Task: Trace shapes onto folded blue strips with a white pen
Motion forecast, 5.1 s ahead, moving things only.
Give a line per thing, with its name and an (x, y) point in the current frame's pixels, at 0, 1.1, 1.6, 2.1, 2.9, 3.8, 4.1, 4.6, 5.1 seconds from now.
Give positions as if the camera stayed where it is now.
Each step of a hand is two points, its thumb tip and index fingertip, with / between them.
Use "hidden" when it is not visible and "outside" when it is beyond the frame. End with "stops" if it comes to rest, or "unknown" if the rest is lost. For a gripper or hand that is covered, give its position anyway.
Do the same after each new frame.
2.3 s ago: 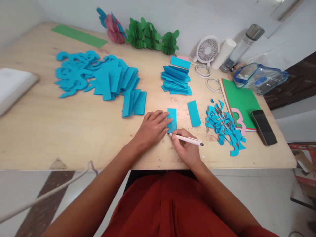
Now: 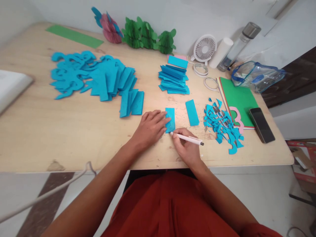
right hand: (175, 135)/(172, 136) (179, 133)/(176, 134) (179, 133)/(175, 134) (177, 134)/(175, 135) (178, 134)/(175, 135) (180, 133)/(176, 133) stops

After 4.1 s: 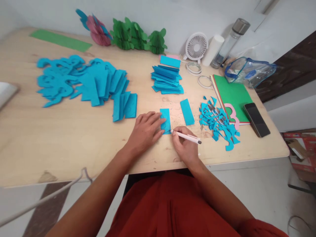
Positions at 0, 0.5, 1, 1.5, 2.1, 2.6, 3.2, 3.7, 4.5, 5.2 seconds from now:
right hand: (176, 133)/(172, 134) (176, 131)/(173, 133) (176, 132)/(173, 133) (175, 134)/(171, 135) (175, 133)/(172, 134) (174, 133)/(171, 135) (177, 131)/(174, 131) (175, 133)/(169, 127) (176, 131)/(173, 131) (176, 132)/(173, 132)

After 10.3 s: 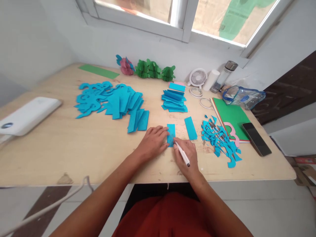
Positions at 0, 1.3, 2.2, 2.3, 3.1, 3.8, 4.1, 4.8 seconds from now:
white pen: (182, 153) (185, 139) (184, 139) (184, 139) (186, 141) stops
right hand: (176, 146)/(172, 140) (174, 136)/(173, 138) (173, 137)/(172, 138) (174, 137)/(173, 138) (176, 138)/(174, 140) (176, 138)/(175, 141) (176, 139)/(175, 141) (174, 140)/(172, 143)

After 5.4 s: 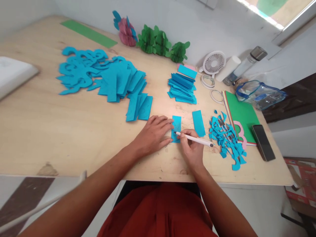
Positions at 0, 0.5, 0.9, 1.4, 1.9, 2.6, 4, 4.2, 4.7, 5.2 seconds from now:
white pen: (195, 139) (191, 139) (193, 139) (194, 139) (191, 142) (192, 140) (186, 144) stops
left hand: (170, 139)/(174, 131) (170, 138)/(174, 130) (171, 139)/(174, 130) (170, 139)/(174, 129) (170, 139)/(174, 129) (171, 139)/(174, 129) (169, 139)/(175, 130) (169, 139)/(174, 130) (168, 136)/(173, 130) (169, 132)/(174, 124)
right hand: (182, 135)/(180, 136) (180, 134)/(177, 134) (182, 134)/(180, 134) (183, 134)/(181, 135) (183, 134)/(178, 129) (182, 135)/(177, 135) (180, 135)/(176, 128) stops

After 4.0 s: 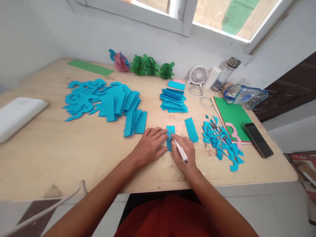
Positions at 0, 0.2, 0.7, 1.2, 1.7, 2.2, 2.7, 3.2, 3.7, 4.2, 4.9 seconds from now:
white pen: (180, 150) (180, 150) (180, 151) (181, 151) (181, 151) (180, 151) (189, 139) (182, 135) stops
left hand: (165, 147)/(170, 138) (164, 148)/(169, 139) (163, 145)/(167, 139) (163, 141)/(167, 133) (163, 145)/(167, 139) stops
right hand: (174, 142)/(169, 136) (173, 142)/(169, 137) (174, 143)/(169, 137) (173, 142)/(169, 137) (174, 142)/(169, 137) (173, 143)/(169, 137) (177, 135)/(174, 133) (171, 132)/(170, 133) stops

